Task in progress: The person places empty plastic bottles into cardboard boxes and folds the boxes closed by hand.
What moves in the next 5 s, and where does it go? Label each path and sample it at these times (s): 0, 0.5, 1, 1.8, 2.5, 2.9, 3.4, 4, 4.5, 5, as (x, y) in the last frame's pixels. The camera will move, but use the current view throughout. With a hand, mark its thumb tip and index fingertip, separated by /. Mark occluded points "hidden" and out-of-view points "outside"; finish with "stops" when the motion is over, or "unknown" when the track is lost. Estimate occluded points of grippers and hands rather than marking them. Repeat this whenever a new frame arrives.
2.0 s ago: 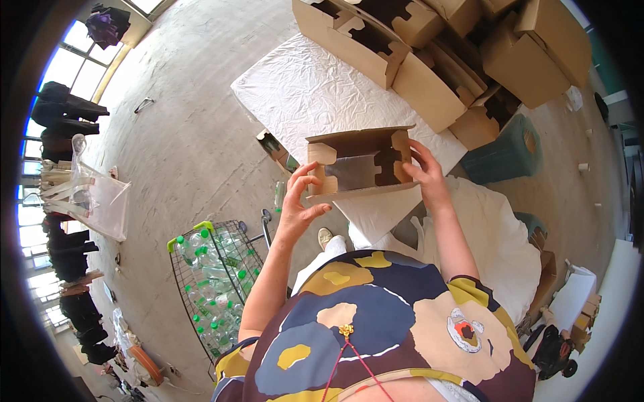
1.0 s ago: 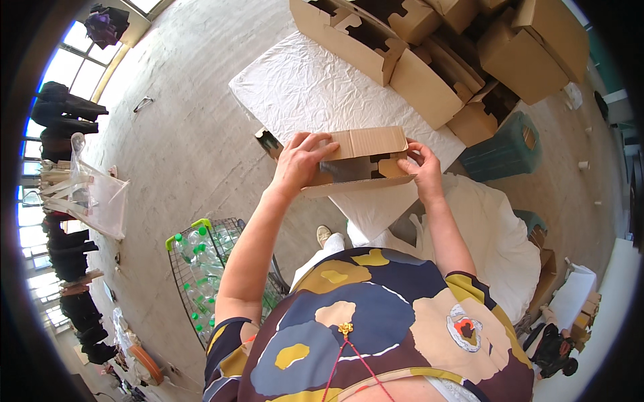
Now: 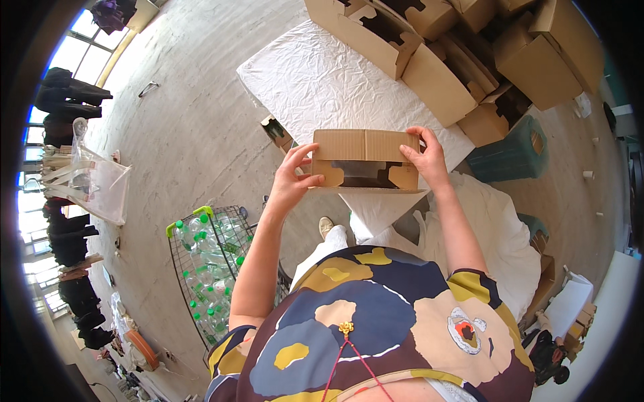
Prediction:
brown cardboard box: (365, 162) (362, 171) (367, 153) (369, 154) (365, 146) (365, 144) (372, 145) (369, 146) (362, 147) (363, 155)
left hand: (323, 178)/(319, 146) (314, 169)/(308, 151) (335, 162)/(319, 141) (338, 128)/(335, 125) (330, 109)/(326, 111) (327, 112)/(332, 109) (325, 147)/(337, 129) (322, 151)/(334, 134) (348, 174)/(340, 140) (324, 186)/(323, 168)
right hand: (402, 150)/(407, 132) (383, 171)/(373, 134) (382, 127)/(381, 123) (390, 151)/(404, 99) (388, 147)/(405, 136) (402, 131)/(407, 132) (419, 122)/(413, 126) (414, 127)/(412, 108) (406, 129)/(403, 112) (402, 143)/(403, 119)

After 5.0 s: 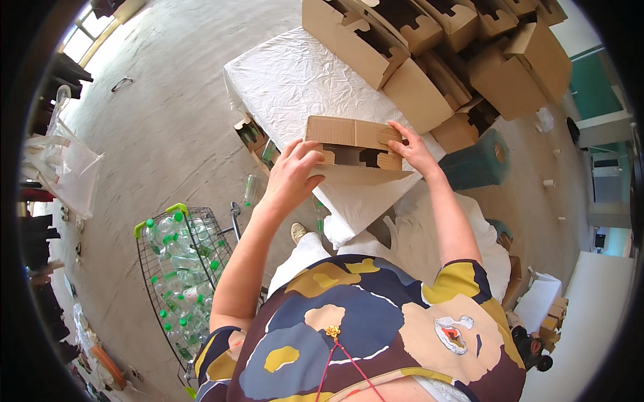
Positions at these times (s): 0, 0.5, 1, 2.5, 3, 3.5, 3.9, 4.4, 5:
brown cardboard box: (355, 151) (343, 153) (342, 153) (362, 156) (369, 164) (366, 158) (369, 156) (367, 151) (363, 148)
left hand: (319, 178)/(321, 159) (305, 159)/(300, 153) (308, 153)/(291, 144) (326, 172)/(332, 169) (333, 188)/(358, 177) (334, 191)/(353, 178) (346, 181)/(352, 174) (343, 181)/(340, 173) (334, 179)/(334, 168)
right hand: (388, 143)/(389, 123) (382, 147)/(385, 126) (382, 148)/(382, 126) (361, 176)/(369, 163) (364, 187)/(372, 172) (365, 182)/(372, 170) (358, 183)/(360, 170) (357, 172)/(370, 165) (358, 159)/(368, 158)

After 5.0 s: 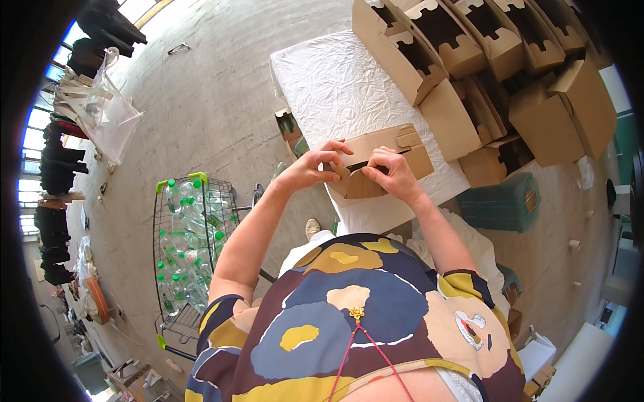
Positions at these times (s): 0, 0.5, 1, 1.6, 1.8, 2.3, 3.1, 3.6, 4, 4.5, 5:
brown cardboard box: (377, 161) (376, 159) (380, 167) (380, 160) (381, 165) (370, 127) (371, 176) (367, 169) (367, 161) (373, 158) (367, 171)
left hand: (337, 185)/(339, 174) (345, 184)/(351, 154) (357, 176)/(343, 140) (353, 164)/(333, 137) (313, 165)/(307, 161) (289, 142)/(307, 125) (333, 166)/(320, 147) (330, 156)/(324, 134) (332, 147)/(328, 134) (322, 137)/(305, 126) (296, 235)/(293, 232)
right hand: (365, 171)/(376, 172) (360, 173)/(359, 162) (405, 136)/(410, 114) (403, 127)/(406, 109) (426, 123)/(420, 125) (451, 124)/(428, 114) (402, 173)/(410, 154) (412, 171)/(412, 155) (409, 160)/(409, 149) (402, 154)/(417, 143) (393, 222)/(388, 215)

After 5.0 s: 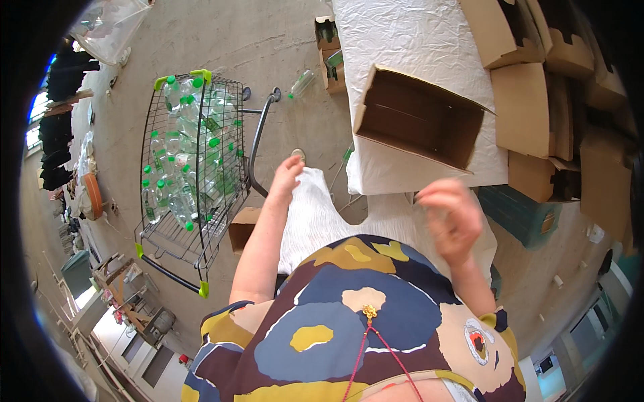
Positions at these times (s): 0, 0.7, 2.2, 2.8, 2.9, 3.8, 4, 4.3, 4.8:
clear plastic bottle with green cap: (347, 157) (347, 157) (302, 128) (300, 128) (298, 129) (297, 163) (285, 159) (263, 129) (316, 145)
clear plastic bottle with green cap: (335, 59) (335, 59) (335, 59) (352, 55) (348, 57) (251, 119) (229, 135) (270, 175) (442, 123)
left hand: (303, 162)/(300, 156) (294, 186)/(296, 182) (311, 133)/(298, 126) (308, 131)/(299, 126) (307, 131)/(298, 126) (299, 168)/(298, 163) (282, 171)/(286, 165) (263, 153)/(274, 138) (317, 160)/(320, 123)
right hand: (428, 208)/(427, 200) (337, 169)/(338, 167) (303, 130)/(301, 123) (342, 57)/(354, 61) (341, 57)/(352, 61) (262, 136)/(255, 128) (244, 159)/(236, 143) (306, 230)/(293, 146) (462, 157)/(463, 112)

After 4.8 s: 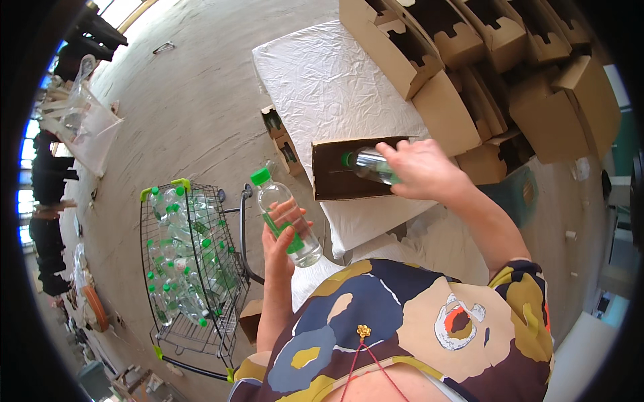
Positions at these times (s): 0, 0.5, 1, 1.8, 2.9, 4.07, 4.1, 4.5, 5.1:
clear plastic bottle with green cap: (287, 218) (282, 224) (304, 200) (350, 171) (363, 176) (363, 176) (363, 176) hidden hidden
clear plastic bottle with green cap: (374, 166) (352, 162) (359, 159) (359, 159) (359, 159) (359, 159) (359, 159) hidden hidden
left hand: (291, 229)/(286, 202) (289, 233)/(280, 208) (304, 216)/(299, 181) (327, 190)/(324, 166) (334, 177)/(320, 150) (346, 173)/(340, 154) (345, 176)/(339, 155) (332, 177)/(319, 131) (331, 163)/(323, 148)
right hand: (401, 183)/(387, 149) (367, 162)/(355, 146) (354, 185)/(350, 164) (384, 172)/(364, 154) (387, 164)/(392, 154) (381, 171)/(385, 138) (383, 173)/(386, 142) (394, 169)/(406, 138) (390, 148)/(399, 128)

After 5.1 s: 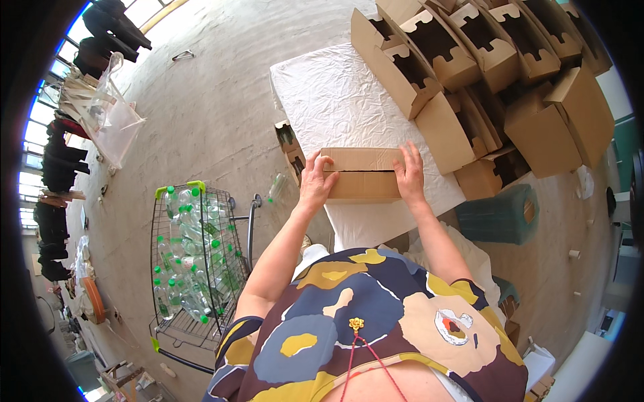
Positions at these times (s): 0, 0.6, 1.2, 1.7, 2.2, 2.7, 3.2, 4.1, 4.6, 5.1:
brown cardboard box: (362, 174) (365, 174) (374, 184) (359, 200) (361, 198) (369, 194) (326, 221) (313, 229) (341, 212) (343, 207)
left hand: (336, 175)/(330, 161) (335, 167)/(318, 155) (340, 179)/(327, 167) (329, 207)/(319, 188) (333, 202)/(324, 188) (313, 191)/(324, 191) (276, 224)/(275, 216) (291, 215)/(290, 213) (330, 193)/(327, 189) (332, 204)/(329, 204)
right hand: (390, 163)/(399, 145) (397, 158)/(402, 150) (411, 170)/(400, 175) (417, 192)/(407, 192) (415, 184)/(405, 186) (413, 170)/(406, 180) (370, 206)/(371, 208) (334, 232)/(332, 236) (354, 226)/(347, 227) (356, 217)/(350, 217)

